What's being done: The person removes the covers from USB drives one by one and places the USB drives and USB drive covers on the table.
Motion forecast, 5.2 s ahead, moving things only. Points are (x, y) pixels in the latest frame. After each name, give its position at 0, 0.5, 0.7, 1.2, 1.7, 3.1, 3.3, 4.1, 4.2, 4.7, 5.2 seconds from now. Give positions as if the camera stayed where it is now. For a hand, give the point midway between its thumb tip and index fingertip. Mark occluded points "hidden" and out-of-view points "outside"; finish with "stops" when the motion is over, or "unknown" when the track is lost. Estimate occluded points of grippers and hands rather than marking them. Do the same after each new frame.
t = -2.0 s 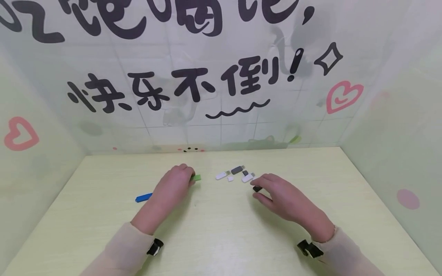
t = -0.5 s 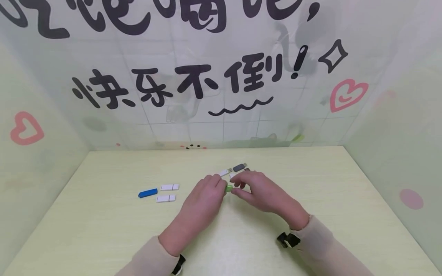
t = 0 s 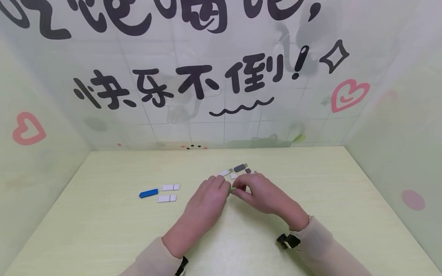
green USB drive: (228, 190) (228, 191) (228, 191) (227, 192) (227, 193) (229, 193) (229, 193) (227, 192) (227, 192) (224, 187) (226, 179)
green USB cover: (231, 189) (233, 190) (233, 190) (233, 191) (234, 192) (236, 192) (236, 192) (239, 190) (240, 189) (247, 188) (256, 192)
left hand: (219, 192) (222, 192) (222, 193) (222, 193) (222, 193) (224, 194) (223, 194) (221, 193) (221, 193) (218, 188) (218, 182)
right hand: (226, 193) (227, 193) (227, 193) (226, 194) (225, 195) (226, 195) (226, 195) (232, 194) (232, 193) (240, 193) (249, 197)

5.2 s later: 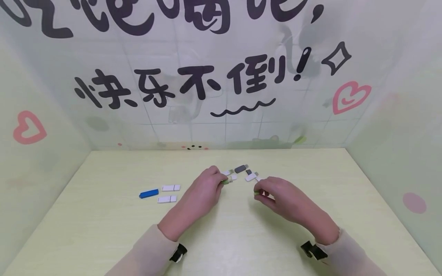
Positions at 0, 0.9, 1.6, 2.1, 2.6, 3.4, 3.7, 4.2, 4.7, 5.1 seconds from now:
green USB drive: (227, 180) (235, 182) stops
green USB cover: (257, 193) (266, 197) (268, 199) (267, 199) (265, 197) (252, 188) (248, 186) (244, 186) stops
left hand: (219, 183) (228, 181) (230, 181) (230, 182) (230, 182) (222, 186) (218, 188) (201, 192) (190, 194) (181, 193)
right hand: (250, 198) (260, 201) (262, 203) (261, 203) (259, 199) (247, 190) (244, 189) (240, 187) stops

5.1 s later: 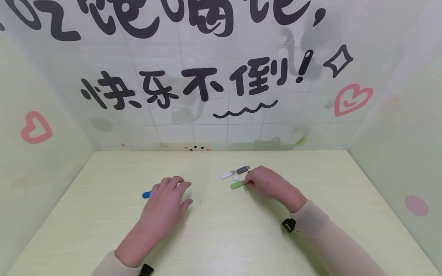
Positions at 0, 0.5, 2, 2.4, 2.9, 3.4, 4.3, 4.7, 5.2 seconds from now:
white USB drive: hidden hidden (170, 199) (170, 200) (176, 197) (195, 189) (228, 189) stops
white USB cover: (176, 199) (176, 199) (176, 199) (176, 199) (182, 196) (201, 188) (233, 188) stops
left hand: (184, 193) (175, 194) (166, 203) (165, 203) (169, 199) (188, 192) (216, 191) (219, 190) (223, 191)
right hand: (241, 187) (241, 186) (258, 193) (259, 194) (255, 190) (247, 186) (229, 189) stops

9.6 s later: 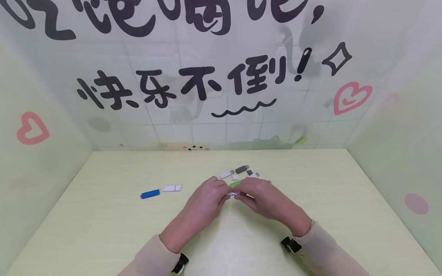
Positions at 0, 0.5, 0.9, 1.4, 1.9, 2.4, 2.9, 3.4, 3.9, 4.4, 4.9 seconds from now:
white USB drive: (231, 194) (230, 193) (230, 192) (228, 189) (229, 189) (236, 190) (245, 193) stops
white USB cover: (236, 193) (236, 193) (237, 191) (242, 187) (252, 186) (262, 189) (266, 192) (267, 195) (266, 197) (260, 197) (259, 197)
left hand: (225, 196) (225, 195) (224, 195) (221, 191) (222, 190) (229, 191) (238, 192) stops
right hand: (228, 196) (228, 195) (229, 194) (235, 191) (245, 188) (254, 191) (258, 194) (261, 197) (260, 199) (256, 198) (255, 198)

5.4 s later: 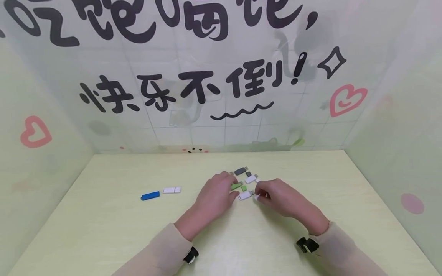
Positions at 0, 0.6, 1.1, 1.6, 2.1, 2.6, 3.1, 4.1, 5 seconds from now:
white capped USB drive: (172, 190) (172, 190) (172, 190) (172, 190) (172, 190) (172, 190) (172, 190) (170, 190) (180, 185)
left hand: (231, 188) (212, 193) (196, 197) unknown
right hand: (252, 198) (250, 199) (249, 199) (248, 198) (247, 200) (249, 197) (246, 195) (243, 196) (241, 192)

